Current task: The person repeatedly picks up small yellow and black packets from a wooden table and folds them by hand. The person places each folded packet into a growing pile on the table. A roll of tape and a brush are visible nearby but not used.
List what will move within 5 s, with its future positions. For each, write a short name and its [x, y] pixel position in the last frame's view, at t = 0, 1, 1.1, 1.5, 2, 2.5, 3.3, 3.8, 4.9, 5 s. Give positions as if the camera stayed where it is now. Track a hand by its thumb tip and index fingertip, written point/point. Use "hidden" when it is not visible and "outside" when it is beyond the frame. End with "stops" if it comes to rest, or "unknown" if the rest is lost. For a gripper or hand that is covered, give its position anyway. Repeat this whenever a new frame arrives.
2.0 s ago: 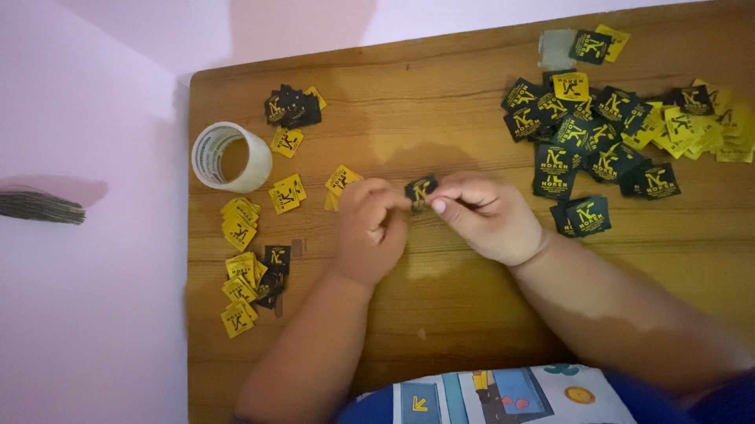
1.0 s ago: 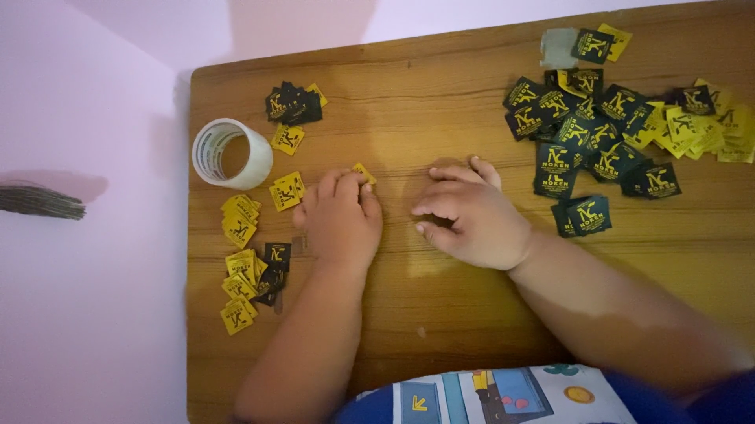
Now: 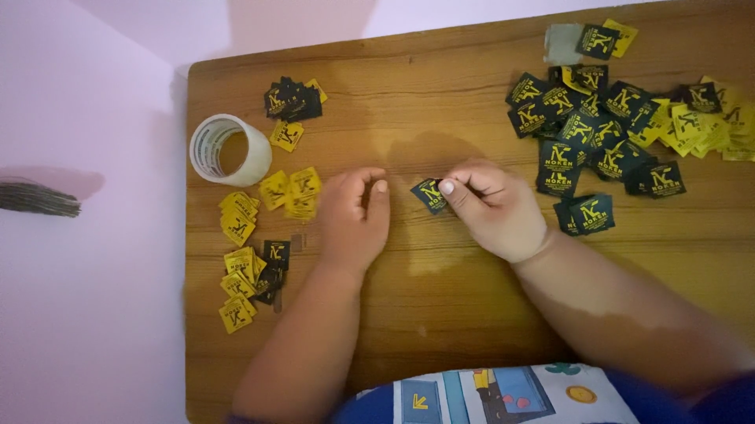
black and yellow packet: [431, 194] [432, 202] [430, 196] [430, 214] [427, 210] [420, 198] [423, 204] stops
left hand: [380, 185]/[383, 178] [413, 207]/[413, 215] [408, 200]/[413, 205] [418, 203]/[418, 193] [422, 212]/[423, 201] [405, 194]/[409, 194] [416, 201]/[420, 199] [417, 203]/[416, 210] stops
right hand: [442, 183]/[441, 197] [445, 187]/[440, 183] [434, 207]/[435, 179] [433, 208]/[425, 203] [426, 204]/[424, 205] [424, 212]/[434, 195] [429, 213]/[430, 208] [433, 212]/[433, 207] stops

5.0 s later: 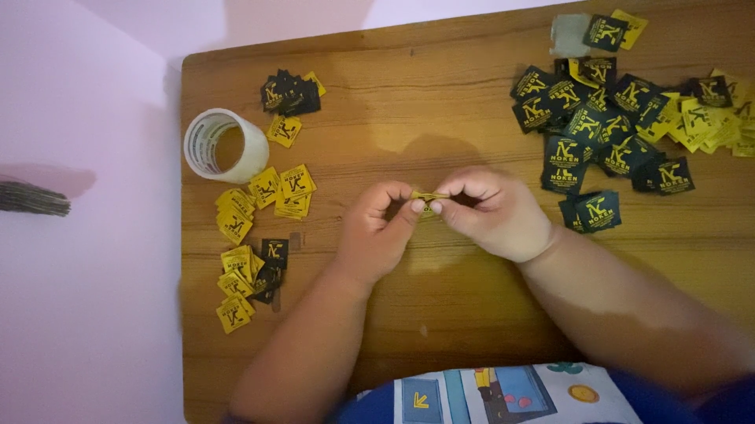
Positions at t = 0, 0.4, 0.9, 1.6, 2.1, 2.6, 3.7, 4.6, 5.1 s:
black and yellow packet: [426, 204] [409, 187] [419, 185] [409, 171] [566, 76] hidden hidden hidden hidden
black and yellow packet: hidden hidden hidden hidden hidden hidden [424, 181] [426, 197] [425, 204]
yellow packet with black logo: [297, 180] [297, 180] [297, 180] [297, 180] [297, 180] [355, 152] [378, 174] [320, 191] [320, 191]
left hand: [417, 199]/[417, 202] [397, 188]/[396, 189] [404, 193]/[396, 192] [403, 194]/[405, 186] [397, 192]/[390, 178] [372, 186]/[370, 169] [422, 219]/[424, 202] [410, 202]/[424, 187] [424, 209]/[420, 211]
right hand: [434, 208]/[438, 203] [429, 215]/[428, 201] [440, 205]/[432, 181] [428, 216]/[420, 174] [481, 160]/[520, 101] [425, 217]/[423, 189] [440, 195]/[438, 178] [441, 207]/[435, 209] [428, 211]/[421, 203]

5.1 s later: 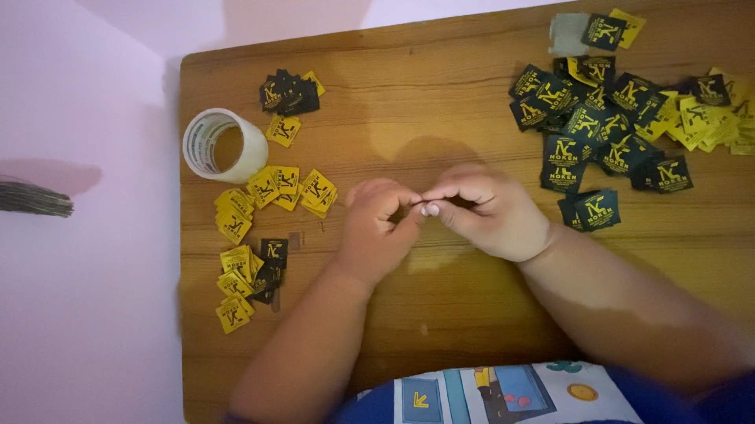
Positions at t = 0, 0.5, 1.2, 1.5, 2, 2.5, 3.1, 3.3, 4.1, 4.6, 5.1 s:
black and yellow packet: [423, 203] [429, 201] [427, 206] [426, 205] [429, 207] [419, 201] [432, 217] [425, 209] [428, 201] [428, 193] [429, 209]
left hand: [423, 208]/[419, 210] [416, 201]/[417, 209] [412, 195]/[419, 198] [408, 194]/[415, 197] [420, 201]/[421, 196] [409, 192]/[408, 186] [426, 201]/[426, 202] [413, 195]/[414, 193] [417, 194]/[417, 194] [423, 206]/[421, 199] [424, 203]/[424, 200]
right hand: [427, 209]/[420, 201] [444, 194]/[438, 187] [432, 208]/[430, 204] [434, 208]/[437, 187] [431, 206]/[431, 203] [424, 215]/[431, 202] [433, 208]/[435, 205] [435, 205]/[433, 203] [435, 203]/[435, 200] [441, 193]/[441, 187] [432, 208]/[434, 201]

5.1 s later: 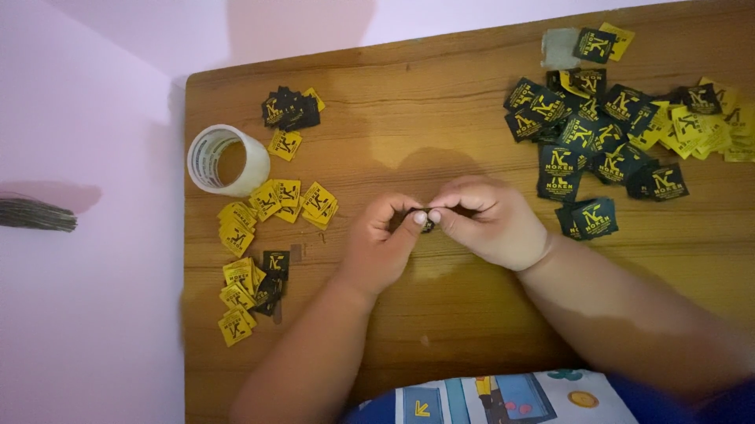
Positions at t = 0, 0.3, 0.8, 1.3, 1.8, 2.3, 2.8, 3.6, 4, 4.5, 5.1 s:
black and yellow packet: [427, 219] [414, 212] [421, 208] [561, 87] hidden hidden hidden hidden hidden hidden hidden
black and yellow packet: hidden hidden hidden hidden hidden [449, 216] [423, 209] [419, 203] [418, 199] [420, 202] [430, 185]
yellow packet with black logo: [319, 201] [319, 201] [319, 201] [319, 201] [414, 211] [412, 220] [412, 208] [411, 191] [399, 184] [418, 216] [425, 213]
left hand: [422, 213]/[422, 210] [405, 202]/[407, 201] [411, 210]/[409, 209] [413, 213]/[412, 203] [407, 218]/[415, 201] [418, 223]/[409, 189] [413, 219]/[416, 202] [409, 206]/[410, 203] [397, 203]/[400, 202] [399, 210]/[401, 197] [424, 226]/[421, 199]
right hand: [430, 217]/[432, 211] [431, 218]/[433, 213] [439, 210]/[439, 191] [493, 155]/[522, 107] [427, 214]/[417, 200] [468, 182]/[450, 140] [440, 207]/[429, 188] [433, 208]/[427, 200] [434, 208]/[429, 201] [430, 214]/[427, 188] [440, 189]/[442, 208]

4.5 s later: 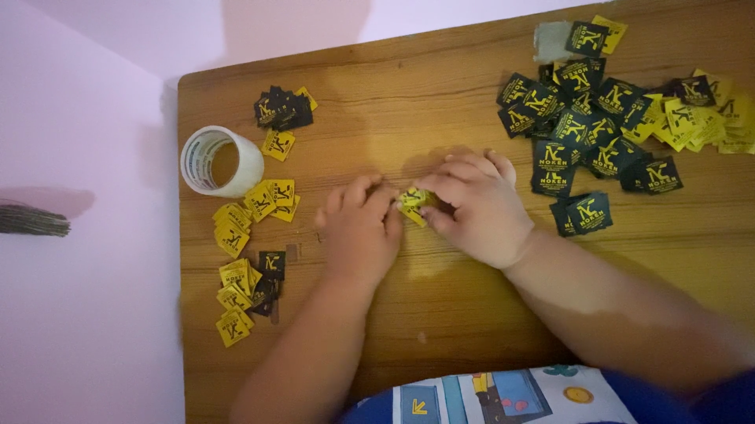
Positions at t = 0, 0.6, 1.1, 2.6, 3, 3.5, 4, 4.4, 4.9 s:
black and yellow packet: [414, 199] [423, 182] [425, 203] [414, 205] [419, 213] [416, 203] [418, 209] [412, 211] [412, 204]
yellow packet with black logo: [412, 213] [418, 210] [289, 170] stops
left hand: [393, 208]/[394, 195] [418, 224]/[415, 197] [419, 213]/[404, 174] [390, 203]/[398, 203] [412, 207]/[413, 212] [397, 203]/[403, 202] [411, 205]/[416, 208] [395, 203]/[400, 207] [404, 210]/[401, 193]
right hand: [424, 212]/[420, 186] [433, 186]/[436, 206] [432, 204]/[451, 222] [425, 200]/[426, 202] [419, 207]/[421, 207] [420, 207]/[429, 208] [417, 210]/[417, 208] stops

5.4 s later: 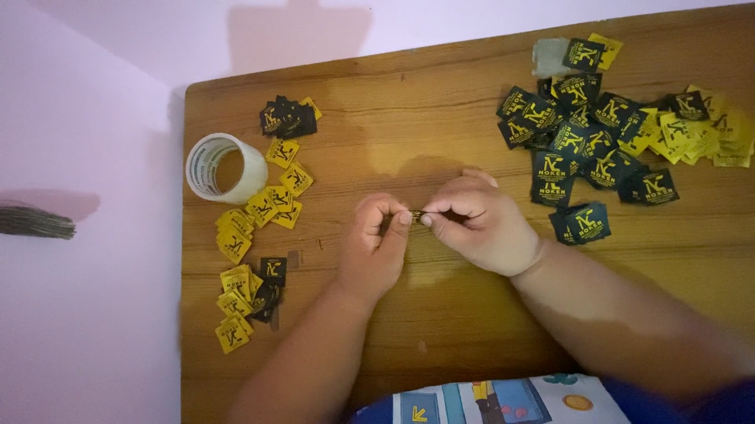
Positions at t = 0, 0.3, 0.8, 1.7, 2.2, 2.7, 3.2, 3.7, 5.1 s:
black and yellow packet: [416, 217] [417, 216] [421, 219] [432, 222] [425, 218] [417, 216] [421, 214] [415, 219] [590, 82]
yellow packet with black logo: [296, 179] [296, 179] [296, 179] [296, 179] [296, 179] [296, 179] [296, 179] [296, 179] [321, 175]
left hand: [403, 212]/[404, 220] [414, 221]/[412, 212] [406, 218]/[408, 214] [423, 227]/[421, 222] [405, 215]/[407, 217] [408, 216]/[408, 216] [408, 216]/[412, 220] [400, 212]/[405, 211] [315, 186]/[318, 178]
right hand: [420, 217]/[423, 214] [421, 221]/[425, 213] [419, 226]/[424, 221] [432, 207]/[433, 211] [428, 209]/[430, 206] [419, 221]/[418, 223] [434, 211]/[433, 206] [425, 228]/[428, 215] [422, 235]/[421, 226]

